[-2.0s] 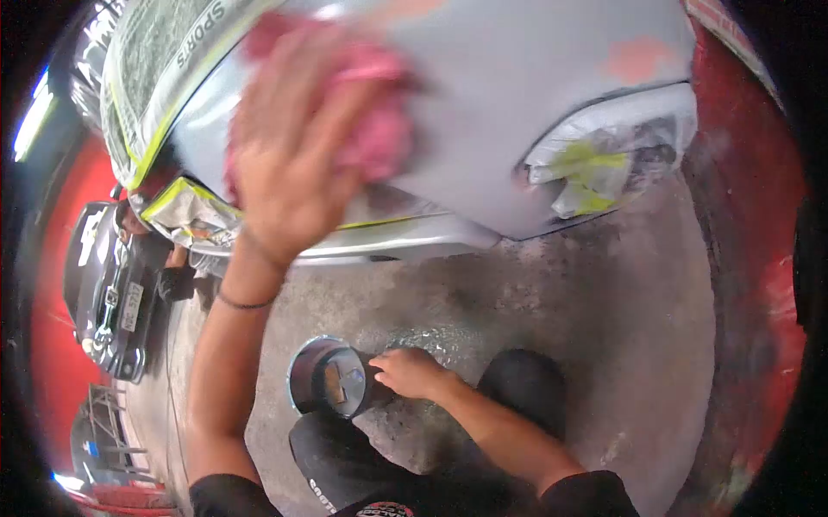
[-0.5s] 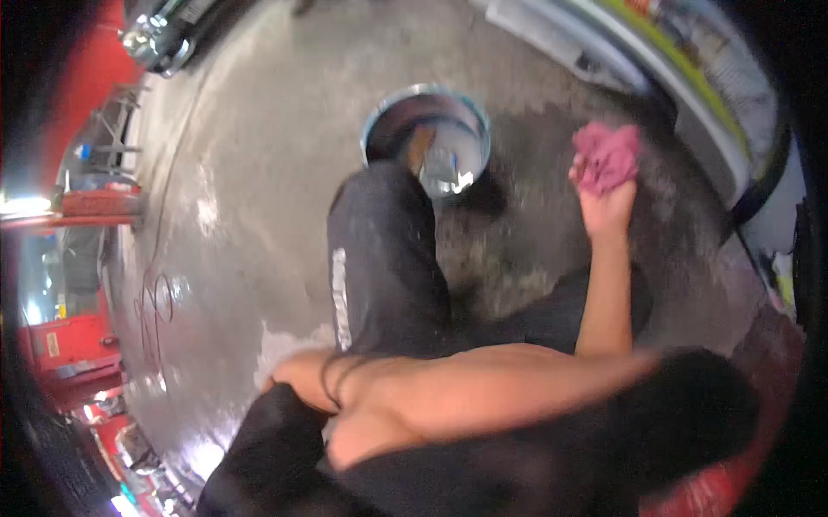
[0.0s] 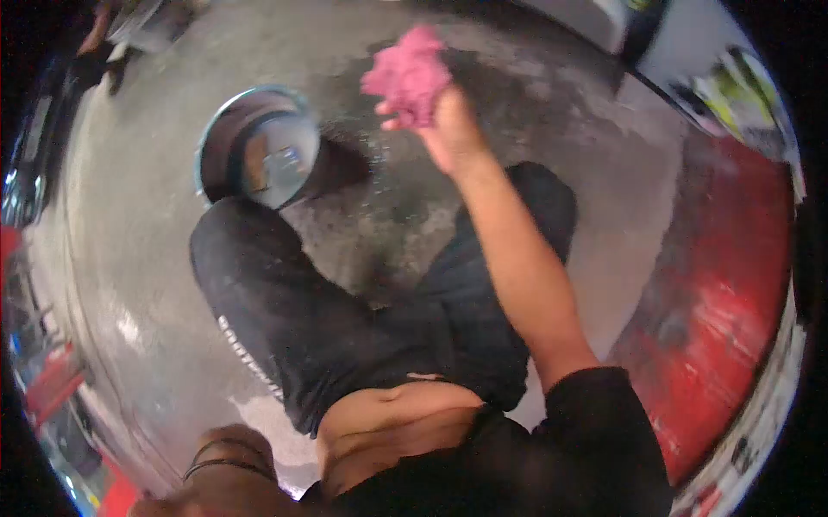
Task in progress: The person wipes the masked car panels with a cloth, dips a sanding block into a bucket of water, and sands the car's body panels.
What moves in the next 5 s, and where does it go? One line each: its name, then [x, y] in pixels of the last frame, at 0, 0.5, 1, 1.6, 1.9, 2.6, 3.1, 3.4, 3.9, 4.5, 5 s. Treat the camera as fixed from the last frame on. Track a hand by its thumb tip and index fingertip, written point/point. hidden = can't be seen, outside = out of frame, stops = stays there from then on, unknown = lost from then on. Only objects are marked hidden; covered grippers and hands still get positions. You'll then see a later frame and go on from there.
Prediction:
pink cloth: [409, 76] [402, 73] [416, 69] [696, 68] [709, 90] hidden hidden hidden hidden hidden [773, 162]
left hand: [290, 442]/[319, 366] [85, 471]/[38, 341] unknown
right hand: [428, 60]/[389, 69] [419, 59]/[387, 68] [451, 53]/[409, 42] [702, 72]/[728, 67] [727, 92]/[737, 66] unknown

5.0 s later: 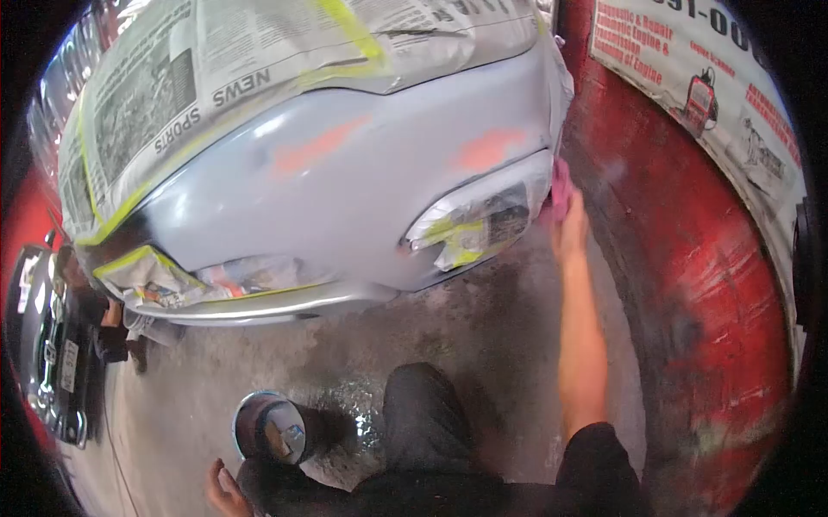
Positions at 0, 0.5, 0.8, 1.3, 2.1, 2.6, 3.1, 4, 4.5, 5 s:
pink cloth: [559, 190] [540, 226] [438, 287] [333, 408] [346, 337] [405, 323] [308, 327] [406, 339] [342, 311] [323, 433]
left hand: [225, 471]/[218, 461] [239, 481]/[230, 472] [236, 484]/[224, 475] [323, 405]/[335, 388] [339, 327]/[346, 330] [393, 316]/[404, 310] [320, 336]/[323, 323] [302, 410]/[298, 393] [340, 434]/[338, 420] [317, 419]/[344, 415]
right hand: [570, 182]/[551, 165] [545, 198]/[527, 195] [473, 256]/[447, 238] [328, 392]/[326, 372] [419, 358]/[414, 343] [431, 352]/[418, 344] [422, 354]/[421, 337] [409, 319]/[399, 322] [334, 315]/[346, 291] [329, 450]/[324, 431]

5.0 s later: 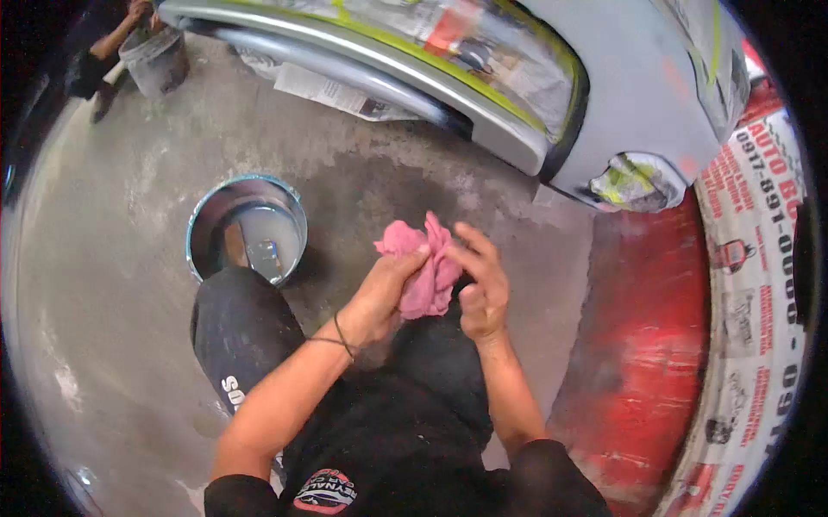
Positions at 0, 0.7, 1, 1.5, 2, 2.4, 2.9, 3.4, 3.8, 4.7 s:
pink cloth: [422, 265] [512, 79] [513, 11] [590, 129] [528, 249] [606, 218] [539, 176] [489, 143] [455, 120] [456, 114]
left hand: [424, 243]/[447, 254] [494, 66]/[517, 56] outside [605, 155]/[608, 163] [549, 286]/[538, 256] [391, 282]/[396, 268] [414, 293]/[417, 272] [408, 433]/[411, 410] outside/[586, 484] [320, 252]/[322, 229]
right hand: [444, 291]/[437, 261] [508, 239]/[504, 228] [505, 241]/[502, 228] [512, 245]/[509, 232] [542, 269]/[527, 242] [622, 215]/[616, 224] [547, 165]/[544, 163] [478, 165]/[475, 125] [449, 137]/[437, 102] [451, 119]/[432, 94]

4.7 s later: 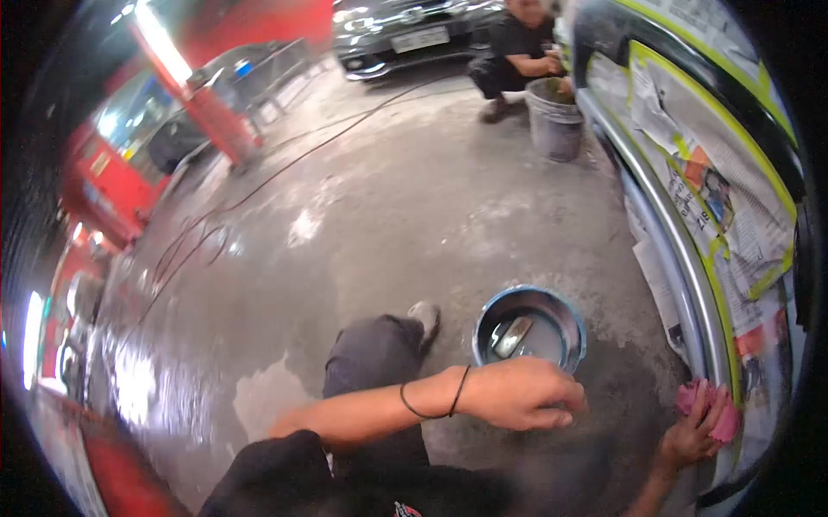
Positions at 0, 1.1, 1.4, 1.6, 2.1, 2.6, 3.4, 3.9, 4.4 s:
pink cloth: [708, 410] [659, 245] [537, 215] [519, 200] [468, 253] [485, 253] [480, 234] [468, 263] hidden
blue-rimmed water bucket: [529, 336] [527, 323] [533, 274] [534, 229] [539, 226] [540, 230] [545, 242] stops
left hand: [560, 432]/[575, 418] [537, 291]/[543, 293] [536, 243]/[547, 243] [528, 204]/[535, 199] [527, 198]/[526, 184] [544, 202]/[546, 197] [533, 259]/[553, 254] [534, 242]/[546, 244] [528, 247]/[536, 246]
right hand: [704, 409]/[710, 381] [672, 251]/[672, 229] [579, 191]/[586, 189] [539, 182]/[533, 177] [461, 221]/[442, 238] [475, 240]/[464, 241] [481, 229]/[481, 241] [467, 261]/[468, 268] [457, 249]/[465, 267]

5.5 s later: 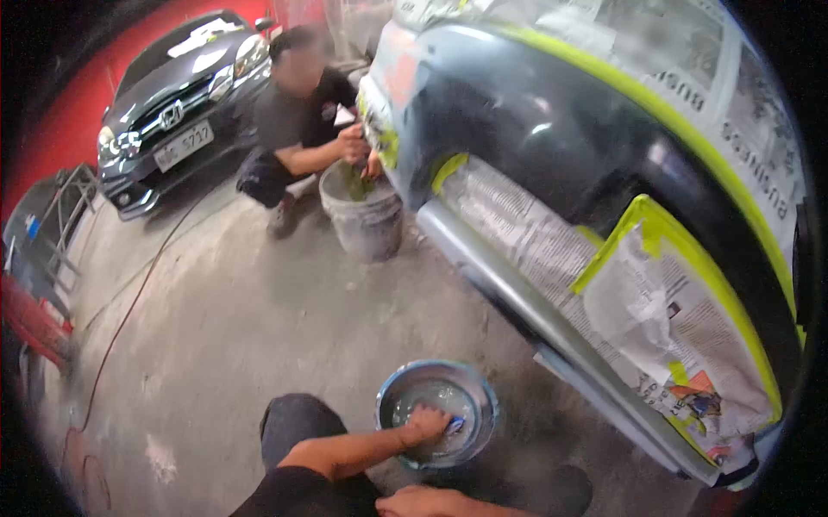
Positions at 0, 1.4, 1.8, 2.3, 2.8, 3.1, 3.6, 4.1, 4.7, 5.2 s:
pink cloth: hidden hidden hidden [377, 505] [424, 467] [427, 468] [444, 461] [467, 431] [427, 475] outside
sandpaper-wrapped sanding block: hidden hidden hidden [450, 421] [438, 403] [431, 395] [429, 385] [451, 407] [423, 397] [427, 406]
left hand: [442, 429]/[446, 420] [451, 440]/[457, 420] [450, 440]/[449, 417] [446, 432]/[445, 416] [437, 406]/[431, 406] [430, 395]/[421, 399] [415, 381]/[423, 380] [441, 416]/[434, 404] [415, 388]/[431, 390] [431, 394]/[433, 409]
right hand: outside/[389, 513] outside/[413, 510] outside/[409, 511] [367, 510]/[367, 505] [416, 435]/[408, 438] [429, 429]/[418, 433] [443, 424]/[443, 416] [456, 413]/[460, 421] [411, 450]/[414, 437] outside

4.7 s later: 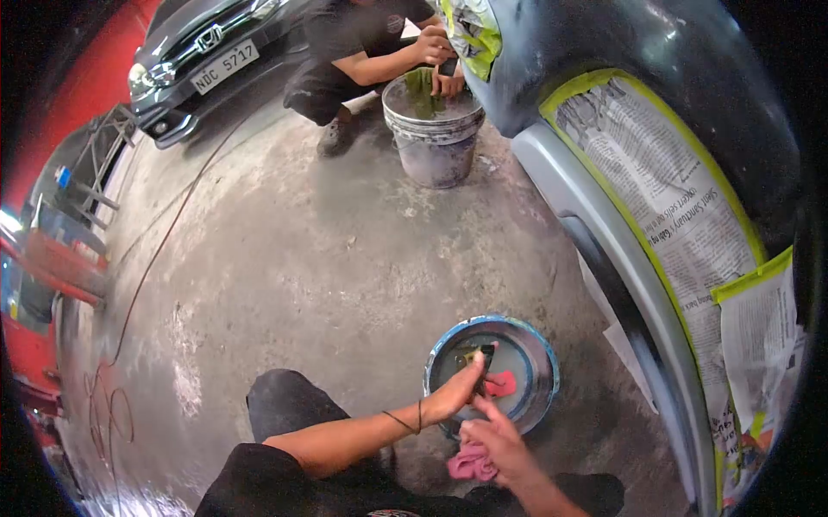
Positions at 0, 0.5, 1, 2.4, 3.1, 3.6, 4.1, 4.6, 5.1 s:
pink cloth: [474, 460] [404, 508] [515, 446] [611, 421] [616, 420] [619, 421] [624, 416] hidden hidden
sandpaper-wrapped sanding block: [484, 363] [485, 371] [487, 354] [551, 206] [553, 218] [551, 217] [537, 199] [555, 218] [533, 191]
left hand: [480, 353]/[493, 354] [493, 360]/[490, 374] [484, 343]/[500, 353] [563, 222]/[541, 198] [566, 236]/[544, 203] [560, 239]/[536, 203] [558, 227]/[538, 191] [565, 243]/[541, 203] [550, 212]/[519, 176]
right hand: [463, 431]/[466, 411] outside/[388, 510] [499, 437]/[498, 429] [600, 419]/[611, 416] [607, 414]/[618, 416] [610, 422]/[620, 419] [612, 413]/[618, 415] [554, 343]/[559, 334] [540, 356]/[555, 352]

